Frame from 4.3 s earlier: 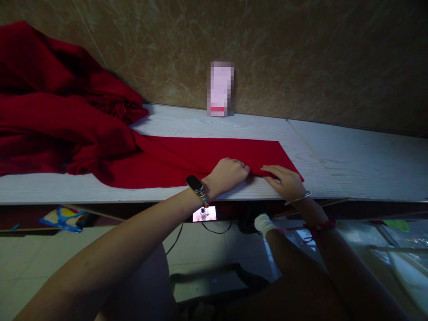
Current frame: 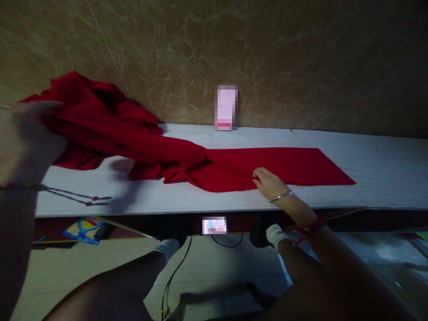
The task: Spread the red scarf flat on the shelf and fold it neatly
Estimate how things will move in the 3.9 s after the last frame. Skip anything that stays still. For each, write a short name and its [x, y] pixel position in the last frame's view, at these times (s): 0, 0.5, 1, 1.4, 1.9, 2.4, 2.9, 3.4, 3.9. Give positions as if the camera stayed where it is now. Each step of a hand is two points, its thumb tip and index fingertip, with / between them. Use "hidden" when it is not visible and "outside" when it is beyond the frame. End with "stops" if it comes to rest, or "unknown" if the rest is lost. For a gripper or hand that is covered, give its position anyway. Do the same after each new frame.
red scarf: [164, 156] [155, 162] [155, 165] [159, 168] [159, 163] [158, 168] [164, 160] [174, 160] [171, 160]
right hand: [254, 179]/[250, 180] [255, 180]/[251, 181] [256, 180]/[252, 181] [257, 180]/[254, 182] [259, 177]/[251, 177] [261, 185]/[255, 170] [296, 173]/[289, 167] [270, 177]/[264, 165] [238, 183]/[233, 186]

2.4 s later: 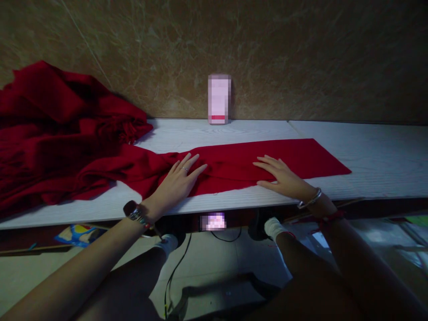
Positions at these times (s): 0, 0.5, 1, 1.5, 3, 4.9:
red scarf: [147, 168] [155, 159] [164, 158] [162, 159] [153, 160] [152, 162]
left hand: [192, 176]/[204, 165] [217, 166]/[227, 159] [164, 158]/[164, 154] [159, 157]/[166, 144] [193, 168]/[213, 155] [134, 168]/[134, 159]
right hand: [258, 180]/[251, 166] [293, 167]/[286, 161] [267, 172]/[260, 160] [234, 180]/[229, 183] [246, 164]/[247, 163] [227, 182]/[220, 172]

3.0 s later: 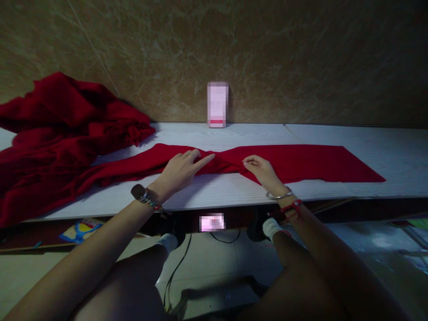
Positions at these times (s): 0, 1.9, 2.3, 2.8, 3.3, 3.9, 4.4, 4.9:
left hand: [192, 167]/[211, 156] [137, 168]/[137, 160] unknown
right hand: [241, 164]/[243, 163] [223, 181]/[217, 171] [231, 174]/[229, 163] [233, 174]/[232, 163] [234, 173]/[231, 163] [242, 159]/[235, 158] [245, 166]/[238, 168] [248, 176]/[241, 175]

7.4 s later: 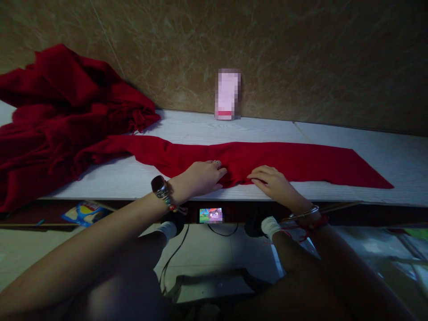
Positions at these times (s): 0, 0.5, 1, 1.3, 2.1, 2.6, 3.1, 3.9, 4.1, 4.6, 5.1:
left hand: [221, 184]/[222, 174] [217, 173]/[222, 172] [217, 170]/[220, 168] [215, 167]/[221, 165] [233, 180]/[230, 171] [240, 185]/[236, 170] [240, 173]/[240, 173] [241, 174]/[242, 174] [242, 174]/[242, 175] [245, 175]/[246, 174] [245, 174]/[246, 174]
right hand: [252, 178]/[246, 180] [261, 177]/[254, 177] [257, 182]/[254, 176] [264, 177]/[253, 174] [266, 172]/[255, 167] [269, 171]/[258, 167] [272, 171]/[266, 174] [275, 177]/[269, 177] [274, 175]/[267, 176] [278, 178]/[272, 178] [273, 175]/[268, 178]

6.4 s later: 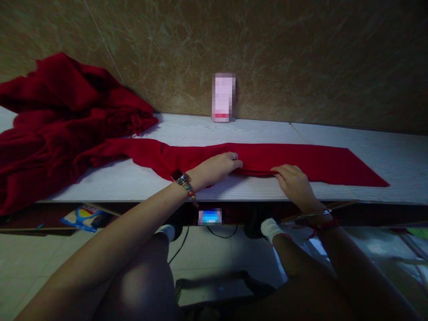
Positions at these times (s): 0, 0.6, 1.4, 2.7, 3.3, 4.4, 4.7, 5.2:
left hand: [231, 166]/[238, 170] [261, 176]/[260, 176] [253, 182]/[262, 178] [231, 159]/[231, 155] [227, 189]/[230, 162] [180, 178]/[201, 177] [202, 184]/[214, 180] [212, 176]/[213, 178]
right hand: [274, 173]/[267, 173] [282, 176]/[274, 174] [296, 179]/[286, 179] [269, 172]/[265, 168] [246, 182]/[238, 171] [248, 176]/[239, 169] [240, 184]/[232, 177] [248, 181]/[234, 180]

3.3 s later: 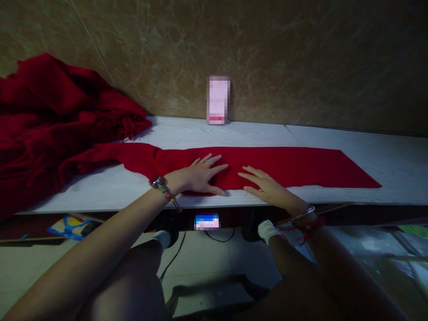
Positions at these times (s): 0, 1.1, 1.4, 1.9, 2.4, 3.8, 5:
left hand: [223, 194]/[226, 166] [174, 184]/[196, 182] [197, 190]/[210, 185] [207, 181]/[209, 183] [209, 182]/[209, 184] [211, 196]/[225, 189] [221, 171]/[217, 158]
right hand: [243, 186]/[234, 175] [244, 180]/[235, 173] [236, 189]/[228, 182] [244, 185]/[230, 184] [242, 182]/[240, 187] [241, 186]/[238, 190] [242, 179]/[238, 171]

